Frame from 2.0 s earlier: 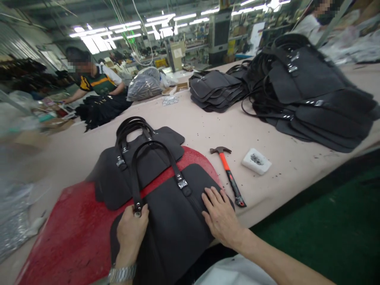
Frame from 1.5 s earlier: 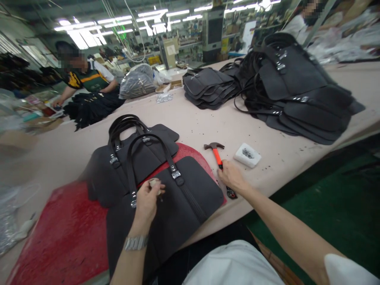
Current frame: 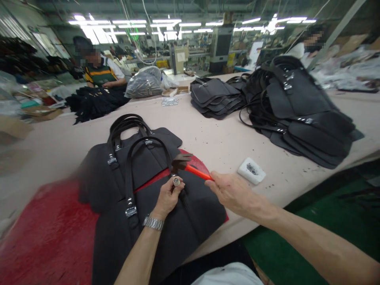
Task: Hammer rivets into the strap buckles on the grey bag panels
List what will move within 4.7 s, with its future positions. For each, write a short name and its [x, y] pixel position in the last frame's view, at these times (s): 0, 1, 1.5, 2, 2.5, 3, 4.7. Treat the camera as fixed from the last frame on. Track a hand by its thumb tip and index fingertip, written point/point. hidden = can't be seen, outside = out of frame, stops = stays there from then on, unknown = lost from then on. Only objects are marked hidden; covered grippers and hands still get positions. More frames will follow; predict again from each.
claw hammer with orange and black handle: [209, 177] [233, 178] [236, 183] [236, 183] [235, 184] [215, 180] [216, 175]
small metal rivet setter: [176, 181] [177, 182] [177, 182] [142, 169] [110, 218] [122, 216] [122, 217]
left hand: [183, 184]/[182, 181] [182, 184]/[183, 183] [185, 179]/[183, 176] [155, 179]/[153, 163] [113, 212]/[114, 209] [132, 213]/[128, 211] [129, 215]/[126, 209]
right hand: [208, 180]/[213, 184] [230, 175]/[232, 185] [182, 195]/[183, 176] [189, 193]/[187, 181] [232, 186]/[235, 185] [210, 175]/[213, 183] [185, 184]/[186, 173]

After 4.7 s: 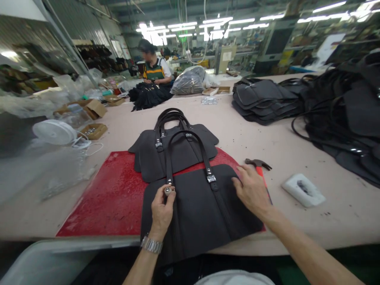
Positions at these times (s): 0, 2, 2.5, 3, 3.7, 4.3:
claw hammer with orange and black handle: [262, 180] hidden hidden [261, 188] [267, 188] [267, 189]
small metal rivet setter: [168, 192] hidden [113, 199] [140, 193] [169, 187] [217, 172]
grey bag panel with buckled handle: [197, 207] outside hidden hidden hidden hidden
grey bag panel with buckled handle: [176, 152] [176, 152] [176, 152] [186, 174] [201, 208] [198, 206]

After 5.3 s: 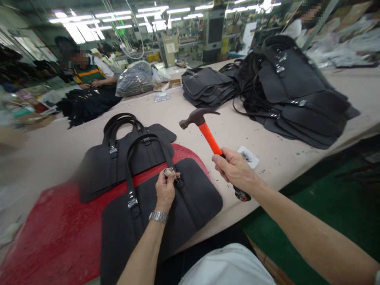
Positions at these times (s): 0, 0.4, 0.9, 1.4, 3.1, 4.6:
claw hammer with orange and black handle: [218, 154] [210, 169] [211, 177] [226, 174] [226, 175] [161, 202]
small metal rivet setter: [170, 173] [175, 174] [176, 177] [176, 175] [117, 207] [126, 210]
left hand: [174, 173]/[173, 171] [180, 178]/[179, 174] [180, 177]/[180, 174] [180, 178]/[180, 174] [116, 204]/[119, 200] [131, 208]/[132, 204]
right hand: [214, 158]/[218, 165] [208, 175]/[213, 178] [209, 177]/[217, 181] [221, 178]/[227, 183] [218, 176]/[221, 176] [152, 204]/[160, 206]

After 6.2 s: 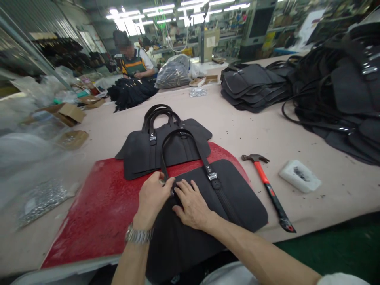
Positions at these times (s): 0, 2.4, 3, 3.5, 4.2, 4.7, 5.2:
claw hammer with orange and black handle: [268, 186] [268, 186] [268, 186] [268, 186] [266, 184] [274, 176] [283, 150]
small metal rivet setter: hidden hidden [161, 193] [177, 183] [200, 168] [210, 169] [207, 168]
grey bag panel with buckled handle: [165, 148] hidden [191, 208] [193, 201] stops
right hand: [174, 208]/[173, 189] [218, 184]/[221, 166] [231, 207]/[228, 191] [252, 188]/[253, 179] [263, 183]/[263, 181] [264, 168]/[264, 175] [263, 160]/[262, 167]

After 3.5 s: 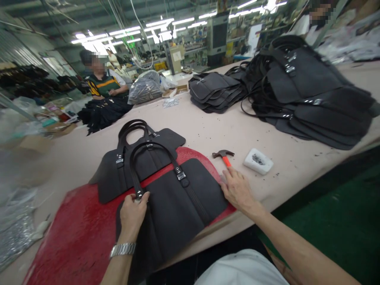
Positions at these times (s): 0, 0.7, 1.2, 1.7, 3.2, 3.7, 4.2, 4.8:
claw hammer with orange and black handle: [232, 172] [233, 176] [230, 168] [216, 146] [231, 175] [233, 175] [217, 182] [25, 237]
small metal rivet setter: [153, 193] [172, 174] [181, 173] [179, 172] [212, 171] [125, 206] [132, 204] [135, 205]
left hand: [145, 192]/[137, 196] [175, 171]/[173, 170] [187, 175]/[185, 173] [185, 175]/[183, 173] [202, 173]/[199, 177] [127, 201]/[128, 200] [138, 204]/[137, 201] [142, 206]/[141, 202]
right hand: [221, 182]/[222, 174] [231, 175]/[232, 173] [223, 163]/[225, 168] [205, 157]/[209, 163] unknown

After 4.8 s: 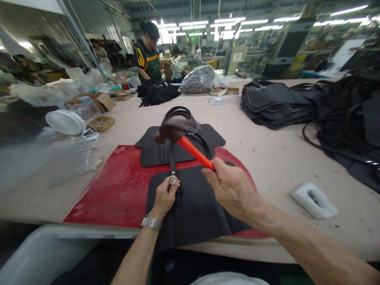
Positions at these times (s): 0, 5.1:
claw hammer with orange and black handle: [211, 167] [275, 188]
left hand: [179, 184]/[178, 180] [127, 193]/[128, 197]
right hand: [205, 175]/[211, 181] [222, 191]/[223, 178]

